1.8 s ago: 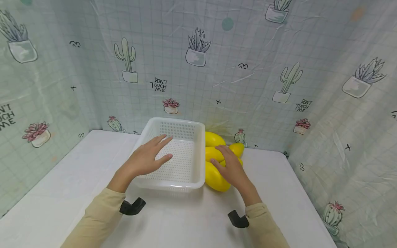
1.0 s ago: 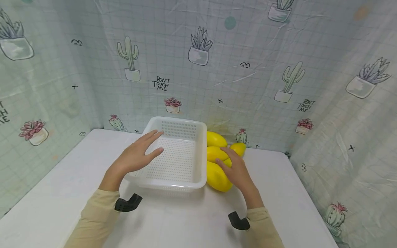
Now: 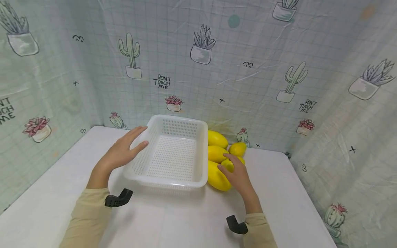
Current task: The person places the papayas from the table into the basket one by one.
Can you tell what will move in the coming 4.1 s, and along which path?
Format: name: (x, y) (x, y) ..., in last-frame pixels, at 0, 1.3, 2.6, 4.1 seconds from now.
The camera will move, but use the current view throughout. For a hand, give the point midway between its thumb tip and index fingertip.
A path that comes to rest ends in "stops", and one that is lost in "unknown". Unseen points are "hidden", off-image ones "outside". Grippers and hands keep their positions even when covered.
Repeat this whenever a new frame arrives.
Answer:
left hand: (145, 135) (136, 138) (136, 141) (136, 142)
right hand: (220, 161) (216, 166) (211, 171) (220, 165)

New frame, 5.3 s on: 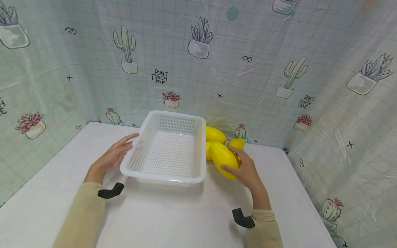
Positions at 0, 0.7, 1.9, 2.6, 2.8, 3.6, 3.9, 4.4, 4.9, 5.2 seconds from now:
large yellow papaya: (225, 161) (225, 159) (214, 154) (203, 151) (200, 151) (191, 152) (188, 153) (181, 156) (178, 158) (176, 160)
right hand: (224, 156) (223, 154) (213, 150) (203, 147) (200, 147) (191, 147) (189, 148) (184, 150) (181, 153) (179, 154)

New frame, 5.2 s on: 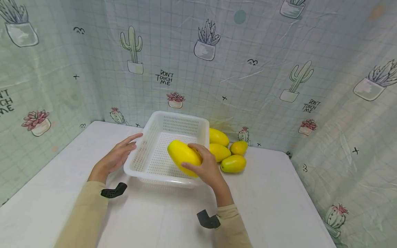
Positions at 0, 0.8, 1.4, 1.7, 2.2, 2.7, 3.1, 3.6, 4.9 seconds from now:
large yellow papaya: (184, 158) (178, 165) (165, 165) stops
right hand: (183, 155) (180, 158) (182, 156) (187, 154) (196, 152) (203, 151) (208, 151) (214, 152) (227, 152)

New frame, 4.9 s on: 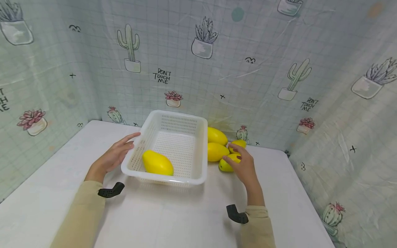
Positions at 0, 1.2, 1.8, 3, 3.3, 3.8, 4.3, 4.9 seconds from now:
right hand: (225, 151) (229, 153) (232, 155) (232, 159) (232, 160) (230, 161) stops

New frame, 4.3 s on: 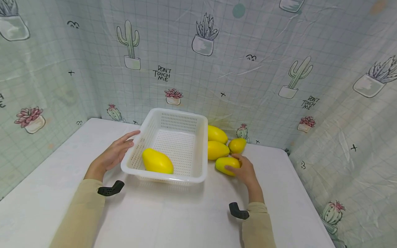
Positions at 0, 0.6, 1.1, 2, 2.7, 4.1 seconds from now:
yellow papaya with green tip: (228, 166) (228, 164) (228, 162) (229, 158) (228, 155) (220, 151)
right hand: (228, 161) (228, 158) (228, 157) (229, 153) (229, 151) (221, 147)

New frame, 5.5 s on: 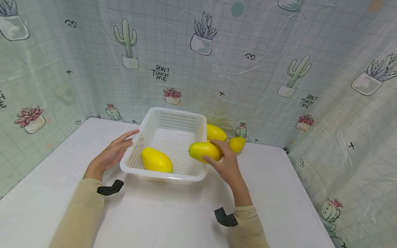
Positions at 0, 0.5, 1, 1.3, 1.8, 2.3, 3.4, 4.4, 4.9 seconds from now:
yellow papaya with green tip: (205, 152) (201, 154) (196, 156) (193, 157) (188, 161) (185, 164) (178, 166) stops
right hand: (205, 149) (200, 151) (195, 153) (192, 155) (185, 159) (182, 162) (204, 152) unknown

